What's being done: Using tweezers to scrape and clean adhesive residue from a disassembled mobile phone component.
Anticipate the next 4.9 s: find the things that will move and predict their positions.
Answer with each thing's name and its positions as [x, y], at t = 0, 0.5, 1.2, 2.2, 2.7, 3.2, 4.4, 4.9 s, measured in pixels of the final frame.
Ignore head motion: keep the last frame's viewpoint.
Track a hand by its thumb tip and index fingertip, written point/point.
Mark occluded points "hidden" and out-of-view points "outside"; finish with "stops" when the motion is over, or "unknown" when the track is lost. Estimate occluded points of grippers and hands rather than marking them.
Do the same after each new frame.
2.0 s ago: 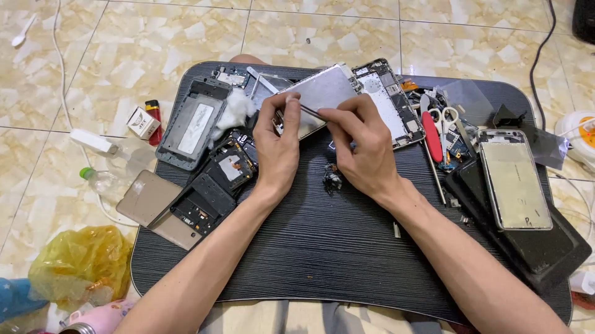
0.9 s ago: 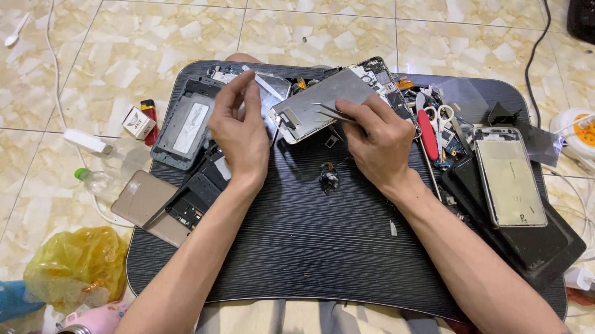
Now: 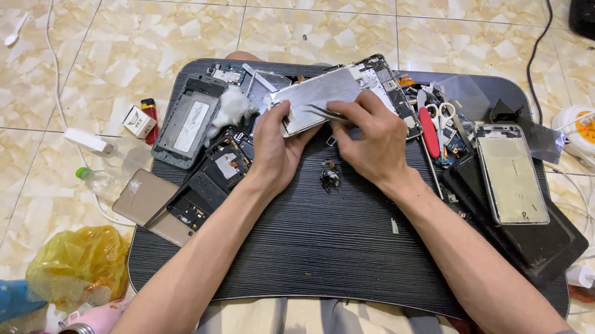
metal tweezers: [330, 114] [343, 100] [337, 107] [357, 93] [346, 99] [349, 97] [353, 91] [352, 93]
left hand: [283, 101]/[292, 98] [288, 105]/[292, 96] [268, 87]/[297, 73] [260, 93]/[292, 74] [262, 94]/[296, 76] stops
right hand: [333, 116]/[326, 107] [355, 105]/[345, 100] [348, 110]/[335, 106] [377, 98]/[358, 93] [366, 103]/[346, 100] [369, 101]/[350, 101] [372, 96]/[355, 95] [374, 97]/[356, 96]

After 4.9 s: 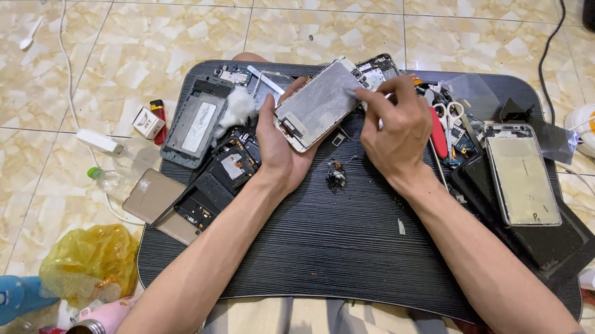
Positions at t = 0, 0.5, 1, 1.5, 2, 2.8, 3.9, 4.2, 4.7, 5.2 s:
metal tweezers: [354, 94] [349, 96] [351, 95] [352, 91] [338, 102] [340, 100] [328, 106] [321, 110] [317, 113] [316, 113]
right hand: [375, 97]/[358, 96] [370, 99]/[354, 100] [372, 100]/[355, 98] [374, 97]/[355, 93] [358, 104]/[340, 105] [360, 99]/[343, 100] [342, 107]/[328, 108] [337, 111]/[322, 113] [338, 115]/[320, 118] [340, 116]/[320, 119]

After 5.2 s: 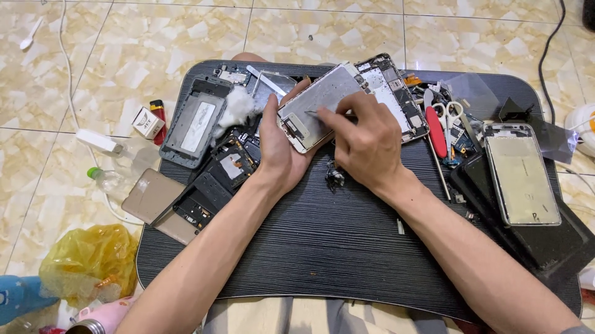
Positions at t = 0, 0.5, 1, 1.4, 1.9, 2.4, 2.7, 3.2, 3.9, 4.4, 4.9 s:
metal tweezers: [316, 113] [319, 113] [322, 109] [315, 114] [313, 113] [316, 113] [327, 106] [316, 109] [322, 104] [335, 105] [339, 97]
right hand: [340, 116]/[320, 119] [338, 114]/[320, 118] [343, 110]/[326, 114] [338, 117]/[319, 120] [334, 116]/[314, 116] [334, 113]/[318, 117] [342, 106]/[327, 108] [338, 114]/[316, 110] [344, 109]/[325, 110] [350, 107]/[342, 119] [346, 104]/[346, 96]

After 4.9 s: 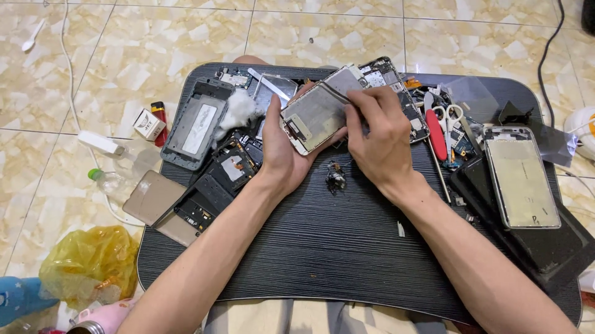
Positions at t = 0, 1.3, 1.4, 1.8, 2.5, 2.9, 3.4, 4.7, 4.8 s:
metal tweezers: [340, 97] [332, 113] [339, 108] [324, 119] [343, 104] [340, 122] [333, 112] [340, 106] [342, 102]
right hand: [347, 104]/[348, 96] [339, 114]/[336, 115] [348, 108]/[346, 111] [336, 120]/[331, 125] [352, 109]/[351, 108] [338, 119]/[336, 119] [338, 117]/[338, 116] [346, 108]/[345, 109] [351, 107]/[349, 107]

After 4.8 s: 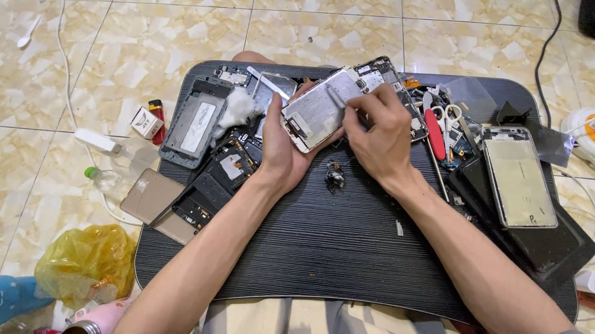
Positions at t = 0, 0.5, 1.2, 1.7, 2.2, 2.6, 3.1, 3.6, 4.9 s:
metal tweezers: [341, 102] [341, 103] [339, 103] [334, 110] [337, 104] [335, 106] [345, 100] [353, 95] [323, 119]
right hand: [350, 106]/[348, 107] [350, 106]/[348, 105] [348, 107]/[346, 106] [337, 110]/[333, 111] [344, 110]/[340, 109] [341, 112]/[340, 110] [353, 104]/[351, 103] [361, 100]/[359, 99] [331, 123]/[325, 123]

